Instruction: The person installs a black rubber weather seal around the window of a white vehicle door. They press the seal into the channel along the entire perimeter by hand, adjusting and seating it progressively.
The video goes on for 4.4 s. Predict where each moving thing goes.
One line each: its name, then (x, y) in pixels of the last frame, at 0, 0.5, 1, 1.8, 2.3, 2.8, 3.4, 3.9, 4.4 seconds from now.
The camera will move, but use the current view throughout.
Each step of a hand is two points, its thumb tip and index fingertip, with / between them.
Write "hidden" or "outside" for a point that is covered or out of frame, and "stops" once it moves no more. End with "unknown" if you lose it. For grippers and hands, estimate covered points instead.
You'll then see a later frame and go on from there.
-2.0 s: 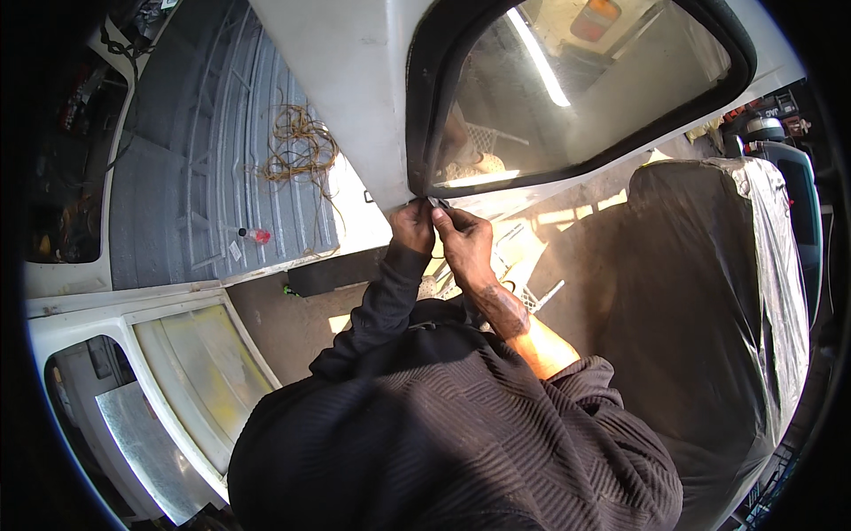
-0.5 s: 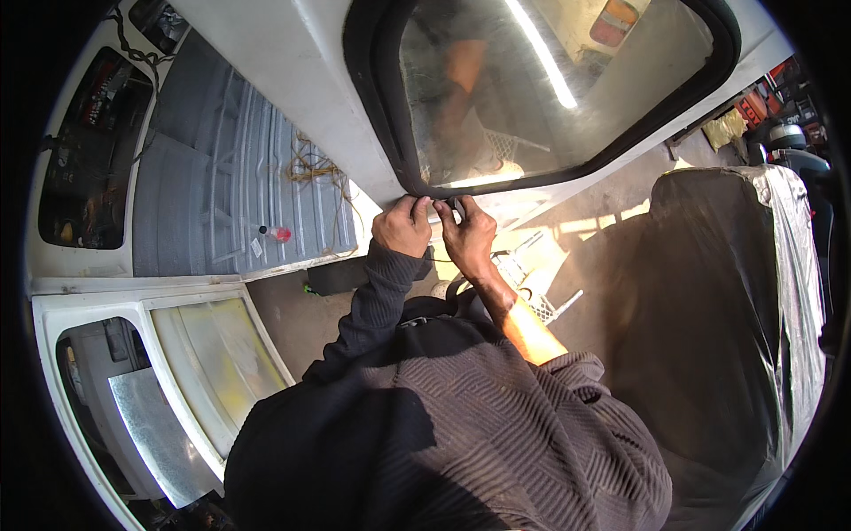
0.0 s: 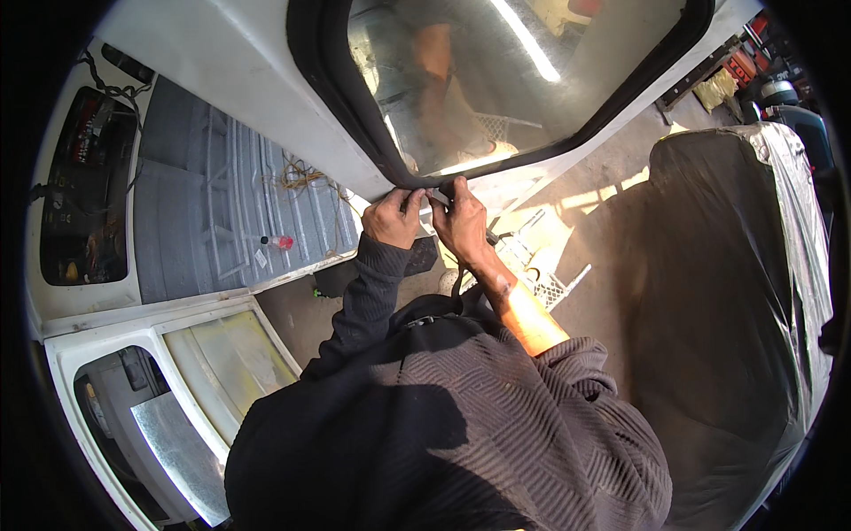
thin black rubber seal strip: (433, 195) (442, 198) (436, 190) (449, 196) (447, 191) (449, 188) (452, 193) (444, 190) (442, 190)
L-shaped metal socket wrench: (487, 234) hidden hidden hidden hidden hidden (503, 206) hidden hidden
left hand: (419, 190)/(412, 193) (427, 195)/(416, 195) (428, 190)/(412, 193) (431, 189)/(427, 189) (427, 190)/(427, 191) (434, 189)/(427, 190) (437, 191)/(431, 191) (429, 188)/(424, 190) (429, 187)/(425, 192)
right hand: (433, 195)/(447, 193) (440, 191)/(452, 192) (441, 194)/(454, 197) (449, 185)/(461, 187) (462, 186)/(469, 181) (459, 185)/(471, 184) (456, 191)/(465, 187) (446, 188)/(461, 179) (447, 186)/(460, 180)

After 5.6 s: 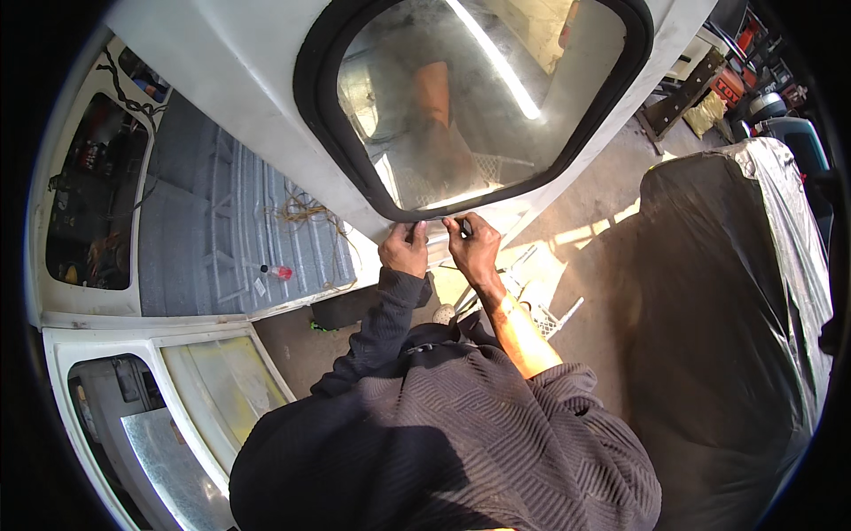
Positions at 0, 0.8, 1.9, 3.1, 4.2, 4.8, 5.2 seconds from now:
thin black rubber seal strip: (437, 220) (441, 221) (439, 219) (463, 260) (481, 239) (460, 233) (463, 229)
L-shaped metal socket wrench: hidden hidden hidden hidden (511, 265) (750, 159) hidden
left hand: (422, 221)/(417, 226) (430, 220)/(423, 223) (419, 220)/(418, 224) (390, 200)/(387, 218) (444, 212)/(444, 213) (434, 226)/(431, 236) (432, 218)/(433, 223)
right hand: (448, 217)/(459, 221) (444, 219)/(459, 225) (445, 217)/(463, 223) (446, 217)/(465, 218) (470, 221)/(475, 215) unknown

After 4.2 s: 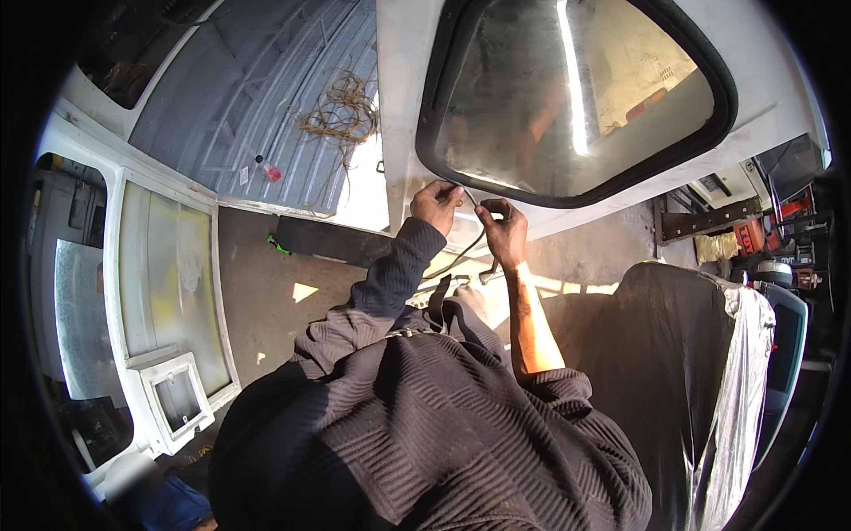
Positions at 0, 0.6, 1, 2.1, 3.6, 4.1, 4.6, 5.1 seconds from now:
thin black rubber seal strip: (479, 228) (462, 213) (466, 212) (467, 206) (451, 194) (459, 195) (433, 270) (441, 274)
L-shaped metal socket wrench: (493, 265) (762, 264) hidden hidden hidden hidden hidden hidden
left hand: (460, 186)/(458, 188) (443, 194)/(435, 202) (444, 188)/(442, 193) (464, 196)/(464, 196) (446, 186)/(440, 186) (448, 189)/(442, 188) (405, 179)/(365, 128) (419, 183)/(362, 136)
right hand: (478, 207)/(485, 205) (816, 322)/(786, 320) unknown

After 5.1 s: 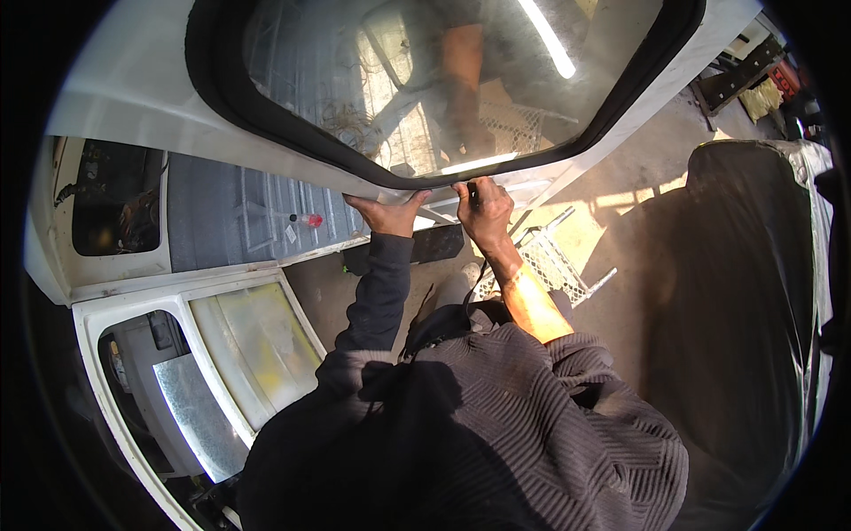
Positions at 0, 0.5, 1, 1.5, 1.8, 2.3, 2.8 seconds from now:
thin black rubber seal strip: (479, 272) (482, 265) (475, 272) (469, 291) (466, 277) (516, 218) (518, 201)

